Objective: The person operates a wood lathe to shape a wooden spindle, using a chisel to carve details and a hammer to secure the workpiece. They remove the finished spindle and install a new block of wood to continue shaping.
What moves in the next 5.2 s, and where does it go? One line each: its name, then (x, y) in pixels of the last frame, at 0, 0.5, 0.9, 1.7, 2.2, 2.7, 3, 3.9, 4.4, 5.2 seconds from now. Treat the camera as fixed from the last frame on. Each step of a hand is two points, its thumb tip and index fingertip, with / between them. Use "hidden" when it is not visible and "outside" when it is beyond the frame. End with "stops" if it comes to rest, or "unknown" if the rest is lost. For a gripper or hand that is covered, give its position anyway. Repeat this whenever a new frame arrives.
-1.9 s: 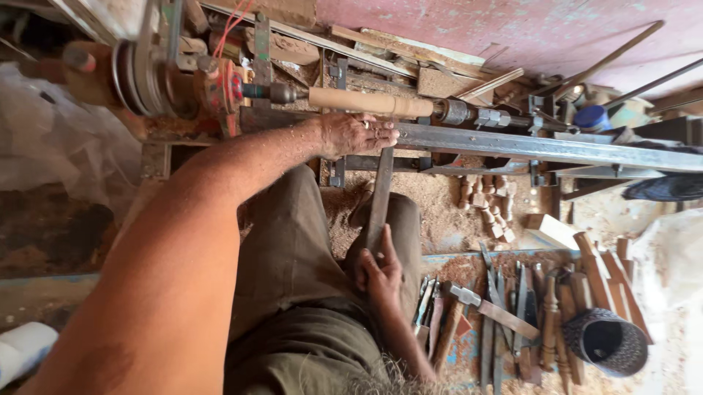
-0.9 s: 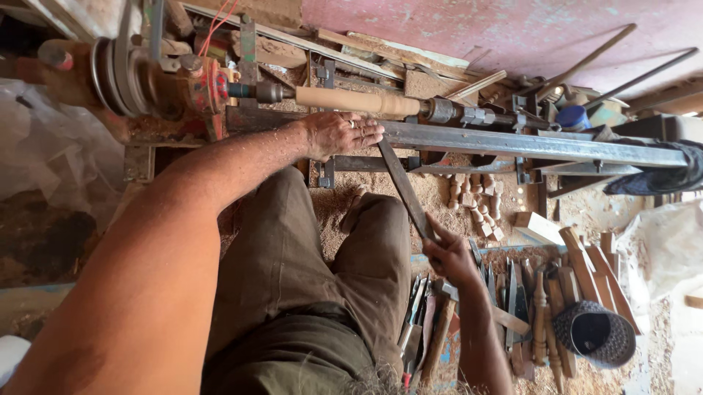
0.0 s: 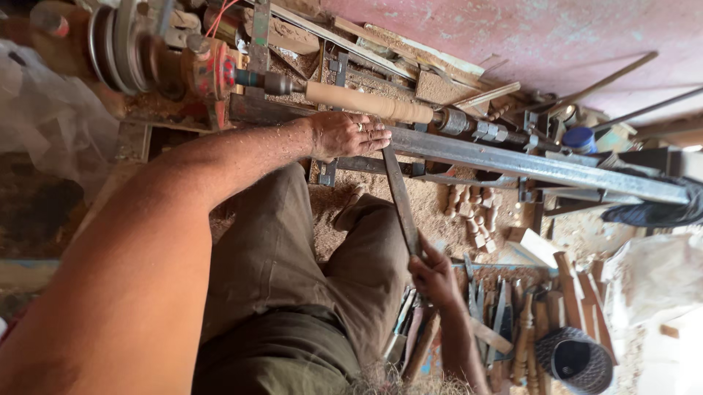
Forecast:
long flat metal chisel: (399, 197) (390, 199) (366, 199) (400, 191) (384, 196) (362, 201) (383, 196) (361, 198) (362, 194) (379, 190)
left hand: (337, 155)/(388, 142) (357, 143)/(385, 139) (342, 144)/(382, 140) (353, 144)/(379, 134) (348, 145)/(378, 133) (347, 135)/(375, 138) (349, 129)/(376, 135) (352, 138)/(370, 133) (350, 131)/(371, 131) (350, 132)/(366, 128)
right hand: (413, 260)/(418, 232) (394, 265)/(402, 239) (344, 262)/(366, 238) (419, 251)/(422, 223) (389, 263)/(398, 235) (345, 264)/(366, 238) (389, 262)/(398, 233) (349, 263)/(366, 236) (351, 263)/(369, 234) (390, 257)/(396, 229)

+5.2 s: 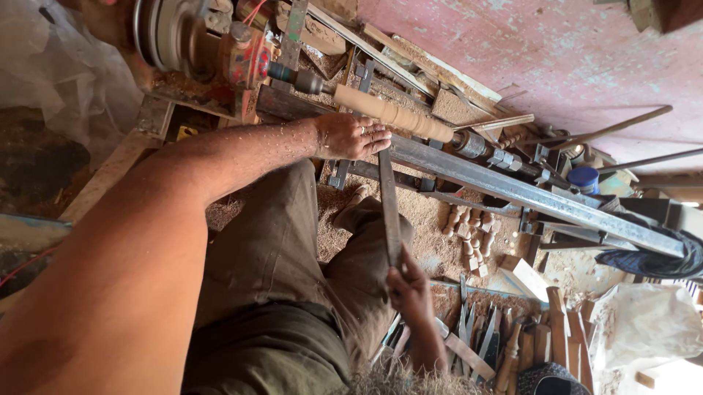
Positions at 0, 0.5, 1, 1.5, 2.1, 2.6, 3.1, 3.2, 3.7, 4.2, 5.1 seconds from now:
long flat metal chisel: (390, 203) (356, 203) (384, 205) (380, 200) (340, 203) (374, 193) (352, 201) (345, 200) (363, 205) (389, 195) (363, 203)
left hand: (370, 141)/(386, 140) (364, 139)/(388, 142) (355, 142)/(379, 146) (349, 143)/(373, 143) (345, 137)/(371, 142) (346, 135)/(367, 138) (344, 136)/(365, 139) (347, 137)/(369, 140) (351, 140)/(374, 145) (353, 138)/(375, 138) (357, 140)/(381, 143)
right hand: (391, 272)/(401, 244) (327, 263)/(352, 239) (389, 268)/(395, 242) (388, 266)/(396, 239) (312, 263)/(338, 238) (386, 263)/(391, 236) (340, 270)/(357, 242) (324, 267)/(345, 240) (351, 269)/(369, 243) (405, 258)/(409, 230) (348, 270)/(367, 244)

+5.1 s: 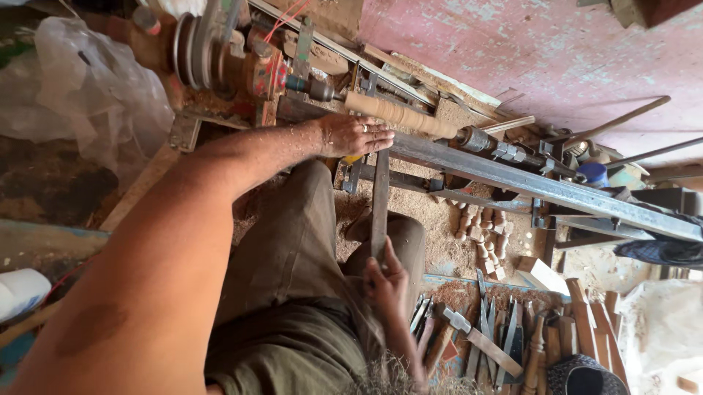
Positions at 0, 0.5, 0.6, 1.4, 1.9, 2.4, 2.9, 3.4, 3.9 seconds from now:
long flat metal chisel: (380, 197) (386, 197) (378, 197) (404, 187) (384, 192) (380, 192) (399, 182) (368, 190) (343, 193)
left hand: (370, 139)/(392, 140) (369, 139)/(392, 138) (370, 139)/(392, 140) (364, 135)/(387, 133) (366, 133)/(384, 134) (358, 135)/(381, 133) (356, 131)/(377, 130) (355, 127)/(375, 129) (345, 129)/(369, 135)
right hand: (370, 262)/(386, 237) (384, 262)/(395, 235) (364, 261)/(379, 237) (426, 247)/(426, 221) (386, 259)/(394, 231) (382, 259)/(393, 232) (423, 241)/(422, 216) (359, 257)/(373, 231) (315, 253)/(342, 232)

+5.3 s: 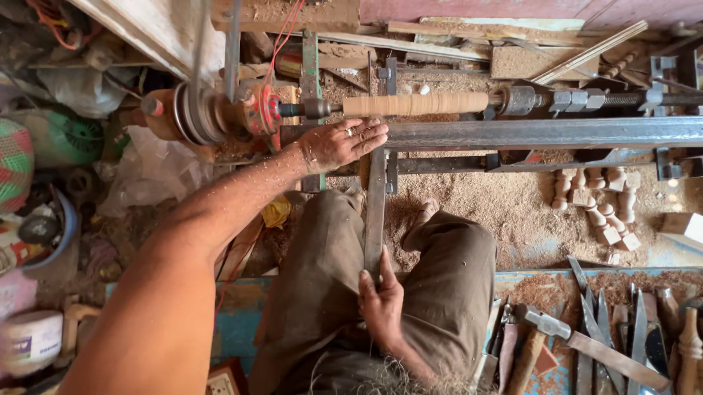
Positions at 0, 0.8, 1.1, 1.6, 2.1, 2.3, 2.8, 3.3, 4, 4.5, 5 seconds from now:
long flat metal chisel: (375, 205) (393, 200) (371, 206) (397, 200) (414, 189) (396, 199) (374, 206) (411, 188) (366, 204) (390, 194) (409, 184)
left hand: (359, 144)/(385, 136) (361, 137)/(385, 132) (361, 138)/(388, 132) (359, 150)/(382, 147) (358, 146)/(378, 138) (359, 146)/(375, 139) (358, 143)/(374, 137) (360, 143)/(379, 131) (359, 142)/(375, 134) (356, 134)/(374, 127) (354, 136)/(372, 126)
right hand: (365, 277)/(385, 245) (404, 276)/(413, 243) (354, 274)/(376, 244) (408, 272)/(421, 239) (450, 250)/(450, 218) (413, 269)/(421, 235) (364, 273)/(378, 242) (443, 255)/(442, 219) (348, 272)/(370, 241) (403, 267)/(408, 232) (446, 247)/(444, 216)

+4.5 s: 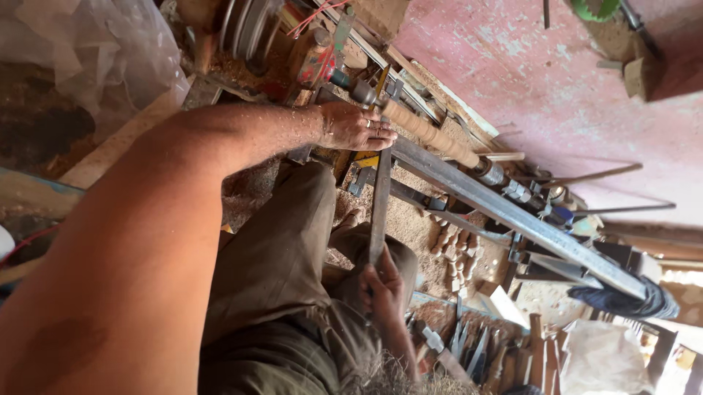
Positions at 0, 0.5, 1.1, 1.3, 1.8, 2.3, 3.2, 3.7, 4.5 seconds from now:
long flat metal chisel: (380, 200) (396, 197) (391, 196) (365, 199) (357, 199) (357, 198) (349, 195) stops
left hand: (370, 132)/(390, 136) (370, 134)/(389, 134) (364, 133)/(382, 135) (364, 136)/(376, 138) (359, 135)/(370, 134) (355, 135)/(367, 133) stops
right hand: (368, 267)/(380, 238) (403, 261)/(406, 235) (398, 259)/(402, 235) (345, 268)/(364, 242) (335, 265)/(354, 241) (339, 266)/(356, 241) (323, 261)/(342, 239) (309, 257)/(333, 237) (316, 257)/(339, 236)

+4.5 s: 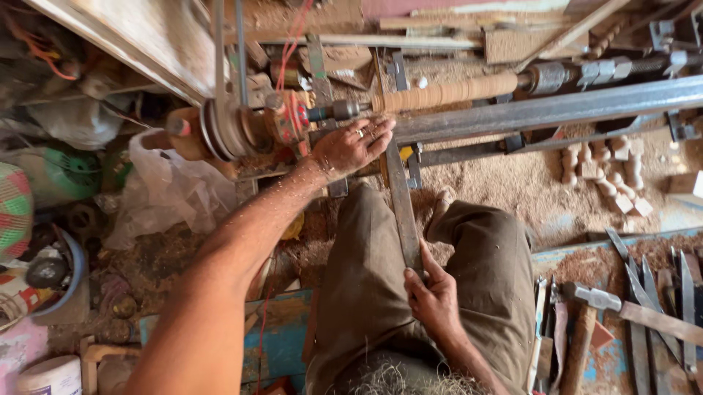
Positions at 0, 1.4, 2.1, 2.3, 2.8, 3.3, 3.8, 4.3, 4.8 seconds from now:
long flat metal chisel: (401, 200) (399, 199) (397, 199) (398, 204) (402, 203) (401, 204) (403, 202) (414, 198) (425, 190)
right hand: (408, 274)/(421, 241) (410, 274)/(416, 243) (405, 275)/(412, 242) (400, 278)/(415, 245) (407, 274)/(419, 241) (405, 274)/(418, 241) (409, 272)/(422, 239) (430, 266)/(438, 232) (456, 256)/(458, 222)

